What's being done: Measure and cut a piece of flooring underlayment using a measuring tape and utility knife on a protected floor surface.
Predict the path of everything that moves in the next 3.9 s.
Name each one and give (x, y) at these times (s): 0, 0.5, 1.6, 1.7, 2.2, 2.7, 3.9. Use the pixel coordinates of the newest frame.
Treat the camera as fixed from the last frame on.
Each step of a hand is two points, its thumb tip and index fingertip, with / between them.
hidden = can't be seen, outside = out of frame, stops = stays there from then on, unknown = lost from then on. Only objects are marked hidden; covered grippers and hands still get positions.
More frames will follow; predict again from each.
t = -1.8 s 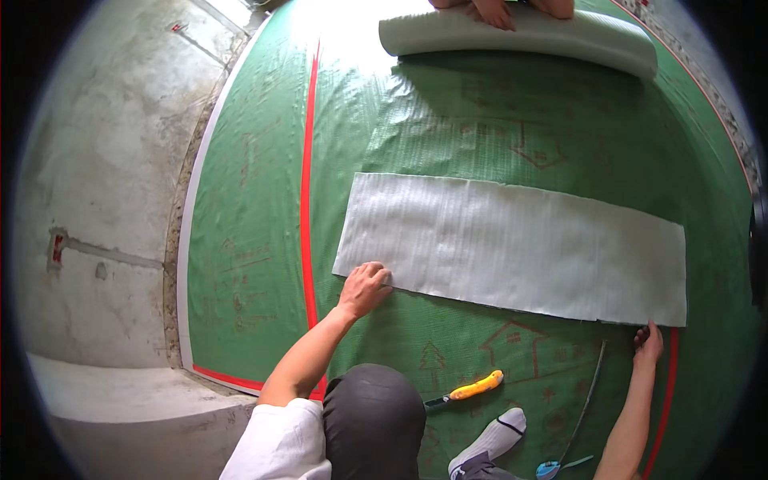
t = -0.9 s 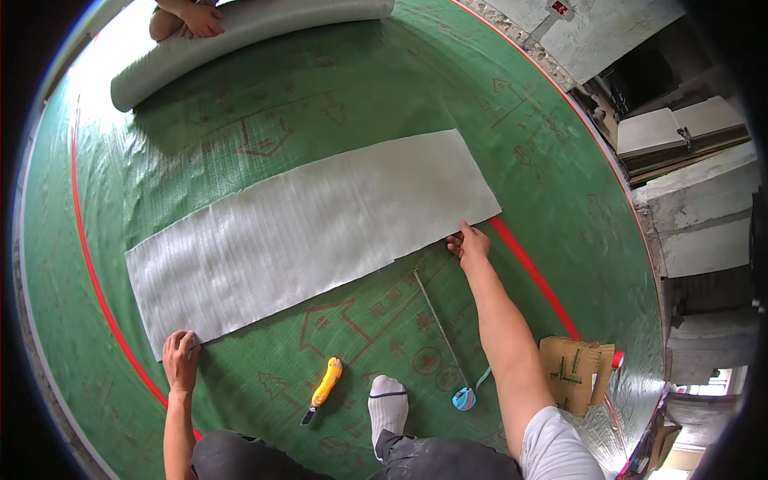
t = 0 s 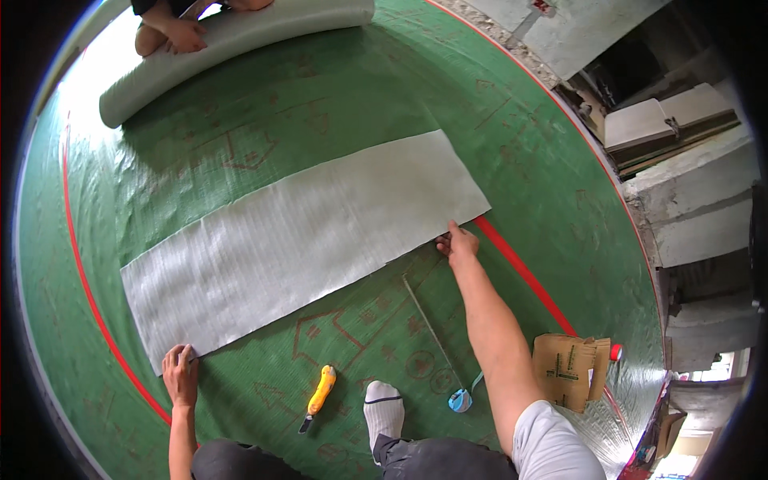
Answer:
large green and white underlayment sheet: (310, 235) (284, 243) (277, 246) (280, 244) (277, 211) (262, 168) (272, 169)
left hand: (191, 364)/(185, 347) (198, 356)/(193, 356) (199, 341)/(204, 343) (191, 341)/(196, 346) (129, 290)/(135, 294) (109, 218)/(115, 220) (150, 180)/(157, 183)
right hand: (449, 219)/(445, 227) (458, 220)/(456, 222) (461, 207)/(462, 205) (462, 206)/(462, 206) (446, 161)/(446, 165) (420, 97)/(420, 100) (381, 96)/(380, 101)

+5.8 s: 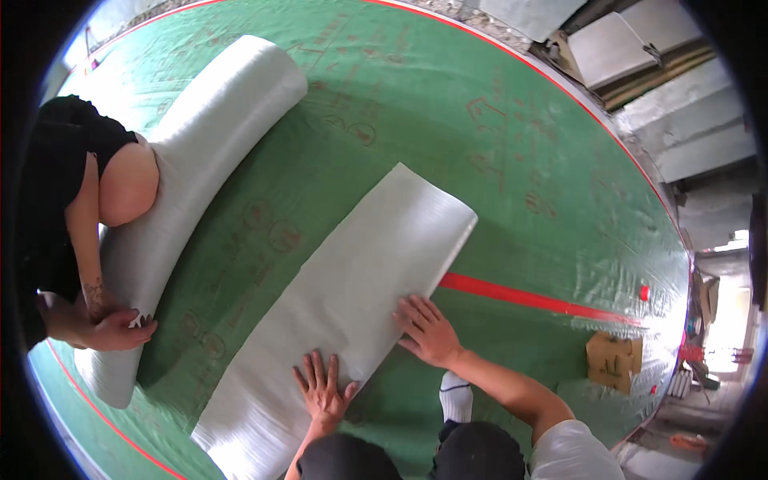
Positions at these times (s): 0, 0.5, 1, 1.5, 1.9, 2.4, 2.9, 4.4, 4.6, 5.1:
large green and white underlayment sheet: (336, 306) (332, 326) (320, 335) (304, 348) (307, 349) (300, 356) (290, 367) (316, 328) stops
small green underlayment offcut: hidden hidden hidden hidden hidden hidden hidden (555, 158) (513, 186) (513, 186)
left hand: (353, 386)/(328, 359) (345, 384)/(320, 362) (243, 361)/(223, 348) (238, 354)/(225, 351) (240, 356)/(224, 349) (359, 345)/(332, 324) (355, 343)/(330, 322) (337, 351)/(312, 330) (313, 355)/(286, 337) (293, 359)/(266, 342)
right hand: (399, 346)/(392, 317) (429, 192)/(433, 184) (421, 178)/(422, 174) (422, 164)/(427, 165) (422, 169)/(425, 164) (269, 301)/(265, 292) (273, 302)/(271, 293) (575, 212)/(580, 208) (486, 212)/(486, 191) (355, 250)/(353, 219)

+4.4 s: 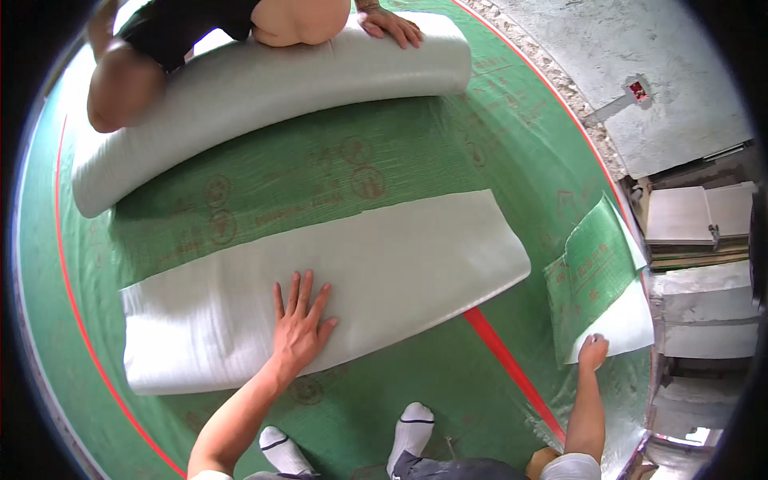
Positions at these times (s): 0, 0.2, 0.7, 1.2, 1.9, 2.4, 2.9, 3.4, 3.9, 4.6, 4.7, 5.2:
large green and white underlayment sheet: (336, 288) (336, 288) (336, 288) (336, 288) (296, 294) (292, 293) (331, 283) (333, 278) (283, 298) (262, 302) (256, 304) (258, 307)
small green underlayment offcut: (600, 282) (560, 283) stops
left hand: (333, 322)/(326, 286) (307, 310)/(296, 275) (284, 301)/(272, 267) (277, 295)/(264, 260) (292, 288)/(273, 253) (287, 287)/(270, 252) (277, 287)/(262, 252) unknown
right hand: (594, 334)/(599, 333) (535, 286)/(545, 269) (411, 246)/(426, 220) (422, 248)/(438, 223) (319, 388)/(310, 353) (313, 403)/(297, 366) (387, 350)/(393, 312) (476, 282)/(494, 255) (351, 335)/(352, 297) (326, 331)/(317, 303) stops

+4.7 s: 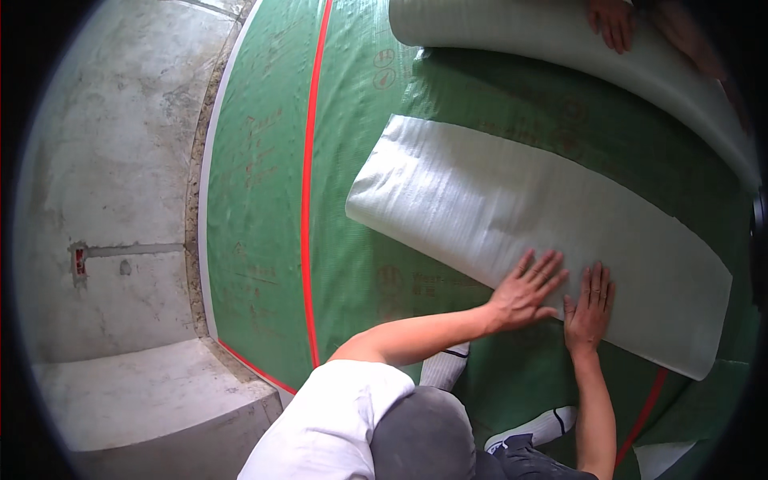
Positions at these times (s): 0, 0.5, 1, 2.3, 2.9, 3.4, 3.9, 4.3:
large green and white underlayment sheet: (546, 230) (549, 235) (550, 234) (613, 265) (592, 260) (602, 260) (606, 265) (590, 255)
left hand: (554, 317)/(566, 269) (457, 243)/(449, 204) (412, 216)/(390, 190) (366, 205)/(354, 183) unknown
right hand: (569, 298)/(588, 270) (573, 302)/(594, 273) (575, 306)/(596, 276) (676, 326)/(694, 311) (701, 334)/(717, 328) (588, 314)/(615, 287) (598, 300)/(622, 279) (680, 327)/(698, 321)

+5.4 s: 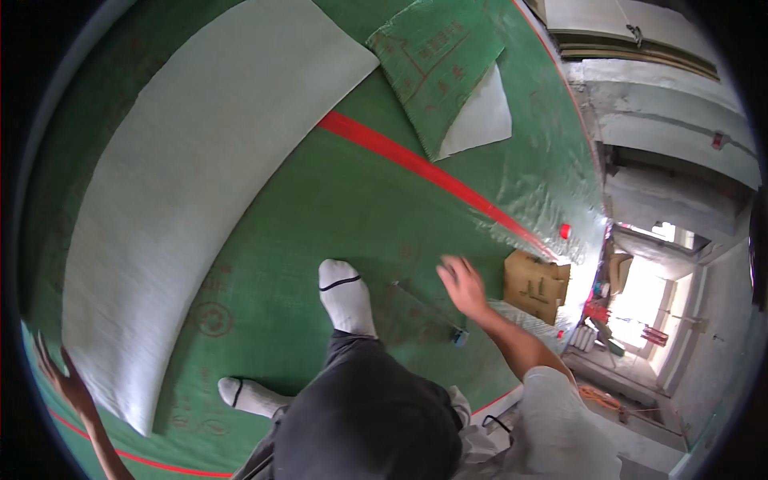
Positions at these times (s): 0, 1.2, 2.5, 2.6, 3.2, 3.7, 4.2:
blue tape measure: (458, 337) (371, 279) (301, 225) stops
left hand: (48, 337)/(32, 321) (284, 270)/(277, 229) (188, 98)/(185, 131) (185, 98)/(181, 132) (185, 109)/(179, 133) (241, 222)/(236, 176) (240, 226)/(236, 181)
right hand: (436, 273)/(443, 260) (391, 267)/(388, 267) (285, 201)/(290, 206) stops

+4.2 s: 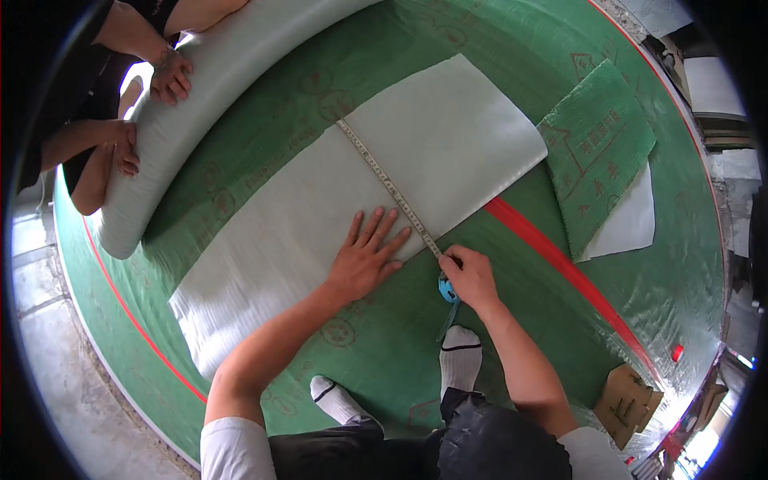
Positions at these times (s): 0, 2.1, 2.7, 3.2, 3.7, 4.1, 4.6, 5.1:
large green and white underlayment sheet: (354, 206) (355, 221) (366, 215) (370, 207) (368, 215) (370, 217) (361, 229) (344, 242)
blue tape measure: (448, 288) (458, 303) (537, 389) (537, 389) (537, 389) (537, 389) hidden hidden
left hand: (398, 267)/(407, 229) (411, 270)/(425, 241) (411, 270)/(426, 242) (407, 271)/(420, 241) (410, 271)/(424, 242) (410, 273)/(420, 244) (413, 278)/(417, 245) (347, 301)/(330, 270)
right hand: (442, 258)/(445, 261) (457, 272)/(460, 276) (552, 350)/(560, 339) (410, 283)/(415, 236) (518, 172)/(528, 140) (408, 241)/(408, 199) (421, 220)/(419, 188) (427, 211)/(422, 180)

